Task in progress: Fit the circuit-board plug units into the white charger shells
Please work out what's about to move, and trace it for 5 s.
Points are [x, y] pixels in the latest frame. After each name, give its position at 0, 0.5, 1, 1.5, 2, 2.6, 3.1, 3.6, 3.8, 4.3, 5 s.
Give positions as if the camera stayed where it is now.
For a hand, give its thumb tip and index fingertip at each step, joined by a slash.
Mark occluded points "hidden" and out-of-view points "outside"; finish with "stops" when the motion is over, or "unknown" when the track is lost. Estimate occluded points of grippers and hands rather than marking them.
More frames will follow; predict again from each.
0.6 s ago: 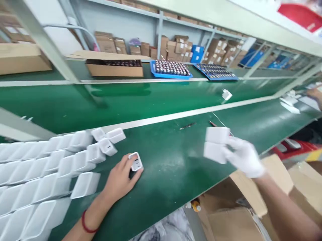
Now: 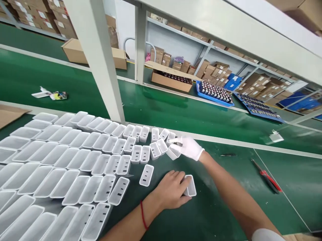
white charger shell: [189, 186] [185, 177] [188, 178] [189, 178] [192, 180] [187, 174] [191, 177] stops
circuit-board plug unit: hidden [130, 113] [130, 113] [130, 113] [153, 119] [205, 149] [201, 172] [200, 172] stops
left hand: [190, 198]/[191, 179] [185, 186]/[185, 169] [191, 188]/[187, 170] [193, 190]/[188, 171] [192, 191]/[189, 167] [190, 184]/[189, 169] [188, 182]/[189, 167] [188, 182]/[189, 168] stops
right hand: [173, 144]/[170, 142] [183, 138]/[180, 130] [196, 158]/[191, 154] [192, 139]/[189, 133] [148, 122]/[152, 111] [212, 156]/[209, 130] [203, 184]/[213, 150] [198, 183]/[209, 152] [197, 184]/[208, 152] [197, 184]/[205, 154] [197, 180]/[194, 157]

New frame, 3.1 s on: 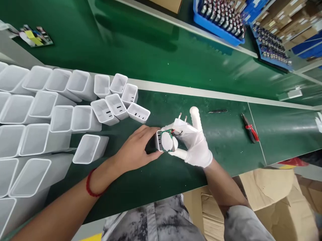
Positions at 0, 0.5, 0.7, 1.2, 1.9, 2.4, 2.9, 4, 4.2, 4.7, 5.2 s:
white charger shell: [163, 141] [159, 139] [159, 139] [158, 136] [157, 135] [151, 141] [145, 160] [147, 146] [179, 135] [188, 127] [184, 99]
circuit-board plug unit: [175, 136] [171, 134] [170, 134] [168, 132] [164, 127] [158, 131] [153, 145] [146, 136] [195, 122] [200, 114] [190, 83]
left hand: [159, 148]/[161, 131] [158, 147]/[162, 131] [158, 147]/[162, 132] [157, 147]/[162, 132] [156, 147]/[162, 131] [161, 146]/[159, 134] [165, 153]/[162, 141] [167, 155]/[160, 133] [165, 149]/[157, 128] [160, 143]/[157, 129] [158, 141]/[158, 129]
right hand: [171, 154]/[194, 106] [167, 151]/[188, 109] [166, 151]/[186, 110] [167, 151]/[181, 113] [166, 148]/[166, 119] [161, 146]/[160, 132] [160, 146]/[155, 143] [170, 144]/[164, 139] [189, 136]/[188, 128] [202, 126]/[206, 116] [194, 90]/[194, 85]

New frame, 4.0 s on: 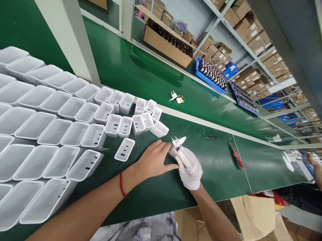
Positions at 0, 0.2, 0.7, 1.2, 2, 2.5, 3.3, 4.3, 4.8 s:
white charger shell: [175, 151] [198, 147] [200, 145] [195, 127] [226, 122] stops
white charger shell: [159, 129] [159, 129] [159, 129] [159, 129] [160, 130] [167, 141] [169, 147] [171, 151] [171, 152]
circuit-board plug unit: [178, 143] [211, 139] [209, 136] [202, 117] [225, 118] stops
circuit-board plug unit: [177, 98] [177, 98] [177, 98] [177, 98] [204, 103] [219, 106] [204, 133] [185, 140] [186, 140]
left hand: [177, 166]/[172, 147] [177, 160]/[170, 143] [174, 154]/[170, 143] [173, 153]/[171, 144] [164, 141]/[169, 132] [167, 147]/[168, 147] [169, 154]/[169, 138] [168, 156]/[171, 141] [166, 157]/[171, 142]
right hand: [180, 157]/[180, 150] [195, 152]/[196, 145] [205, 145]/[207, 139] [200, 119]/[198, 116] [202, 110]/[201, 103] [212, 112]/[210, 109] [197, 143]/[194, 126] [176, 161]/[185, 130] [176, 161]/[186, 131]

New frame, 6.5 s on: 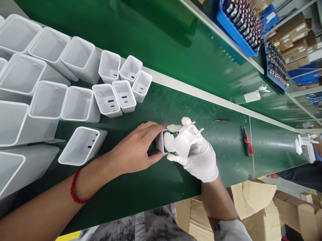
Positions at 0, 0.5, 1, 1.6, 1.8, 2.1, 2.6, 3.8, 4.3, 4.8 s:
circuit-board plug unit: [180, 141] [179, 139] [178, 137] [171, 141] [174, 142] [174, 142] [173, 140] [164, 137] [164, 139] [161, 142]

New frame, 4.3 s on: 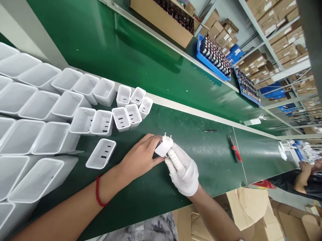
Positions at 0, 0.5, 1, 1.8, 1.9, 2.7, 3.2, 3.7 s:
white charger shell: [163, 149] [162, 150] [164, 148] [177, 142] [180, 141] [180, 141] [188, 130] [191, 97]
circuit-board plug unit: [165, 145] [162, 148] [164, 145] [184, 133] [185, 133] [185, 133] [185, 118] [201, 86]
left hand: [160, 154]/[163, 142] [156, 153]/[164, 143] [160, 154]/[164, 144] [160, 149]/[161, 133] [159, 148]/[161, 133] [157, 146]/[161, 134] stops
right hand: [168, 160]/[169, 147] [163, 155]/[163, 146] [166, 152]/[166, 142] [181, 147]/[182, 138] unknown

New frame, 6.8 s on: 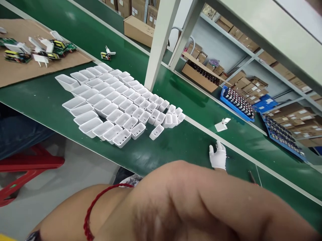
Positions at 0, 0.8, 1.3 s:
right hand: [211, 145]/[217, 141] [210, 147]/[215, 142] [209, 148]/[210, 143]

